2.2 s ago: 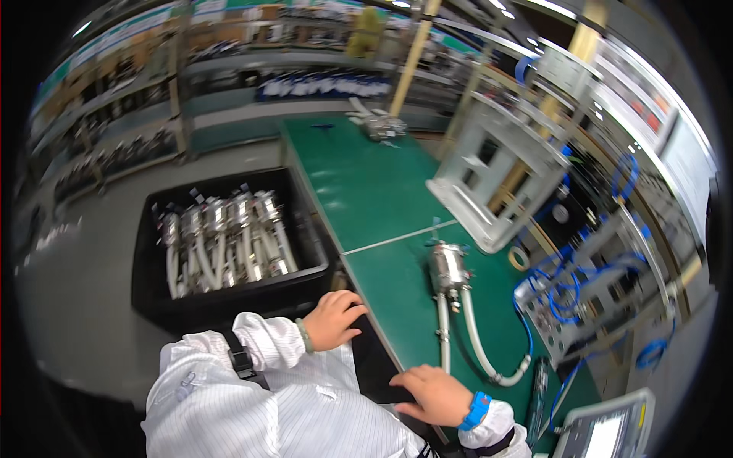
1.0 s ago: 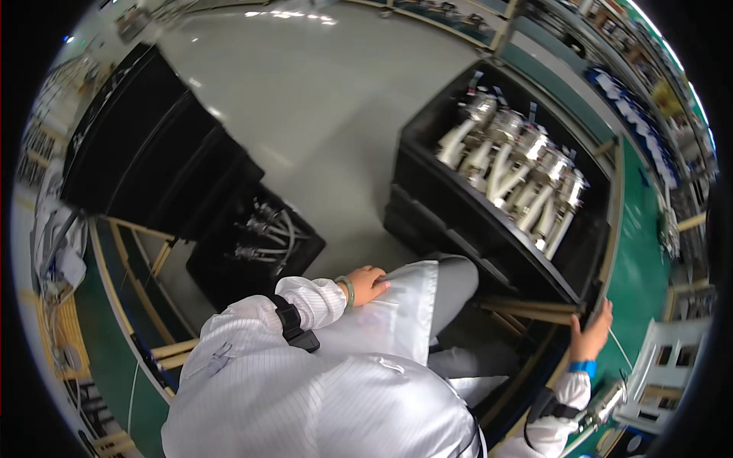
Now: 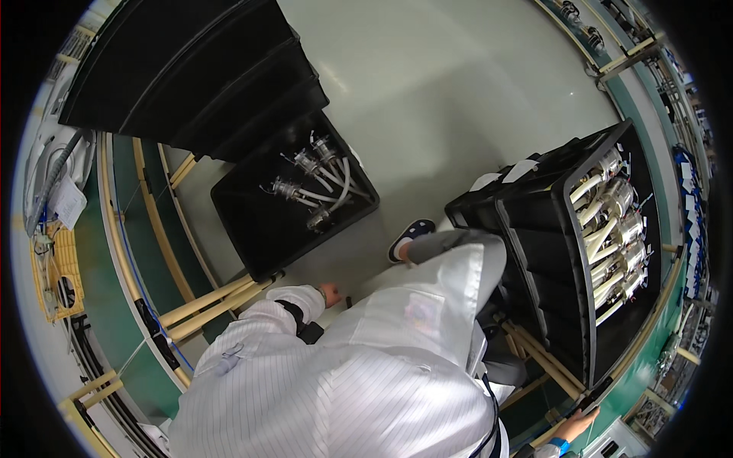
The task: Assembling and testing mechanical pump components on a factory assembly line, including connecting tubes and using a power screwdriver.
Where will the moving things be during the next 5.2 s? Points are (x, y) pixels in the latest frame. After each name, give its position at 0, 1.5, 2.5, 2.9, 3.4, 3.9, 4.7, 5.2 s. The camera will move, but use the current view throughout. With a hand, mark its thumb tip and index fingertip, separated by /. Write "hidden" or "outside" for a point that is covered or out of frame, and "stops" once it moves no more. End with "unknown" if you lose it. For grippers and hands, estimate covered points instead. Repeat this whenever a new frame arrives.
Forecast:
bunch of steel pumps with white tubes: (317, 181) (309, 181) (310, 176) (308, 179) (307, 191) (303, 179) (305, 190) (410, 234)
left hand: (341, 298)/(335, 294) (334, 240)/(336, 235) (340, 214)/(342, 207) (349, 216)/(352, 214) (349, 218)/(349, 219) (336, 214)/(335, 209) (285, 170)/(279, 154) outside
right hand: (582, 412)/(601, 408) (587, 256)/(613, 241) (586, 253)/(616, 256) (622, 334)/(650, 314) (594, 267)/(632, 254) (594, 283)/(620, 260) (541, 203)/(563, 199) (576, 351)/(609, 322)

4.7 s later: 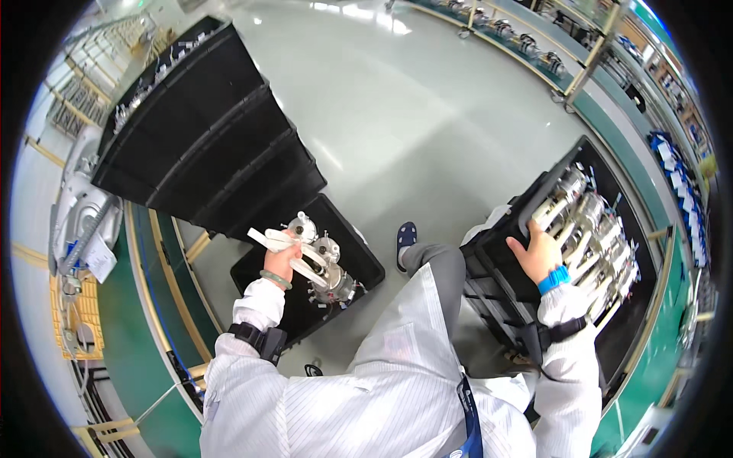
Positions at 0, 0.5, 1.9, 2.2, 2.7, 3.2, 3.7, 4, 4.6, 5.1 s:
bunch of steel pumps with white tubes: (316, 261) (429, 345) (661, 407) (649, 411) (656, 397) (656, 378) stops
left hand: (298, 247)/(292, 234) (330, 165)/(328, 121) unknown
right hand: (511, 241)/(531, 232) (570, 356)/(596, 321) (599, 383)/(603, 383) (599, 380)/(601, 379) (599, 382)/(603, 379) (601, 381)/(604, 380) (628, 391)/(624, 384) unknown

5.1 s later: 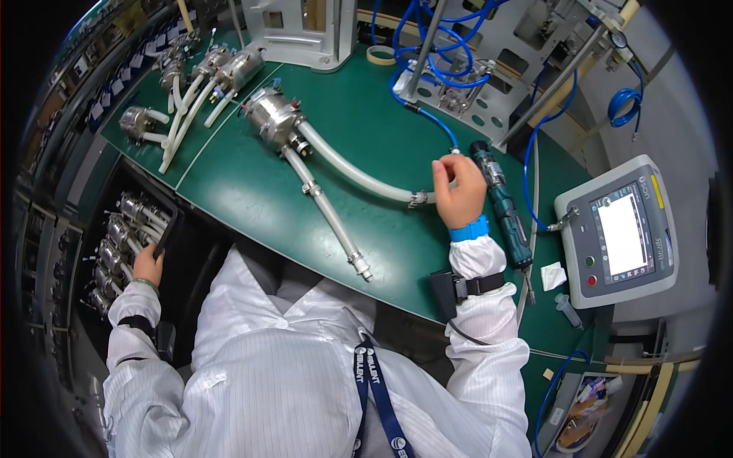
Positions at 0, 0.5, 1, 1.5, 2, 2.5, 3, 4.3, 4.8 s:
left hand: (161, 251)/(156, 247) (163, 254)/(156, 254) (163, 253)/(155, 247) (315, 302)/(316, 298) (313, 334)/(313, 330) (307, 368)/(307, 364) (299, 355)/(300, 350) (231, 277)/(243, 269) (259, 229)/(267, 219)
right hand: (435, 163)/(441, 168) (447, 165)/(453, 168) (443, 163)/(449, 167) (459, 179)/(471, 166) (452, 193)/(470, 181) (448, 187)/(471, 176) (452, 184)/(472, 175) (430, 194)/(449, 181) (432, 173)/(440, 162)

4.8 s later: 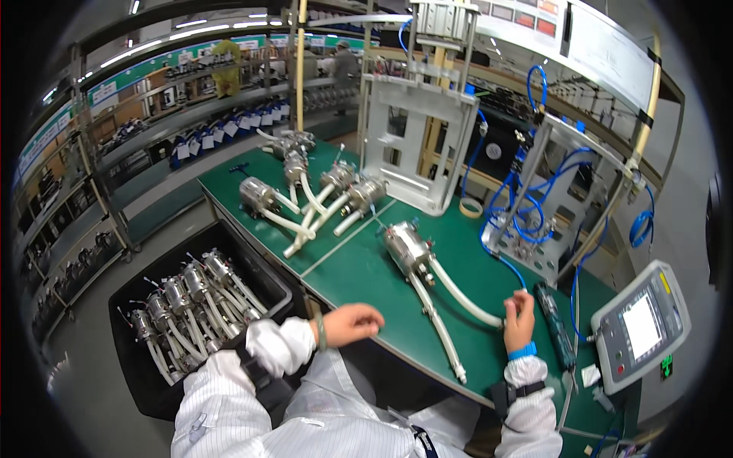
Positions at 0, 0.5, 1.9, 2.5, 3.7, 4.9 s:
steel pump with two clamped white hoses: (409, 251) (409, 251) (409, 251) (409, 251) (396, 259) (400, 256)
left hand: (377, 330)/(382, 324) (285, 406)/(284, 405) (269, 424)/(265, 424) (392, 331)/(386, 330) (479, 343)/(486, 318) (477, 347)/(487, 318)
right hand: (511, 303)/(516, 295) (527, 335)/(525, 339) (490, 396)/(491, 384) (538, 350)/(547, 334) (485, 319)/(490, 311) (488, 315)/(489, 315)

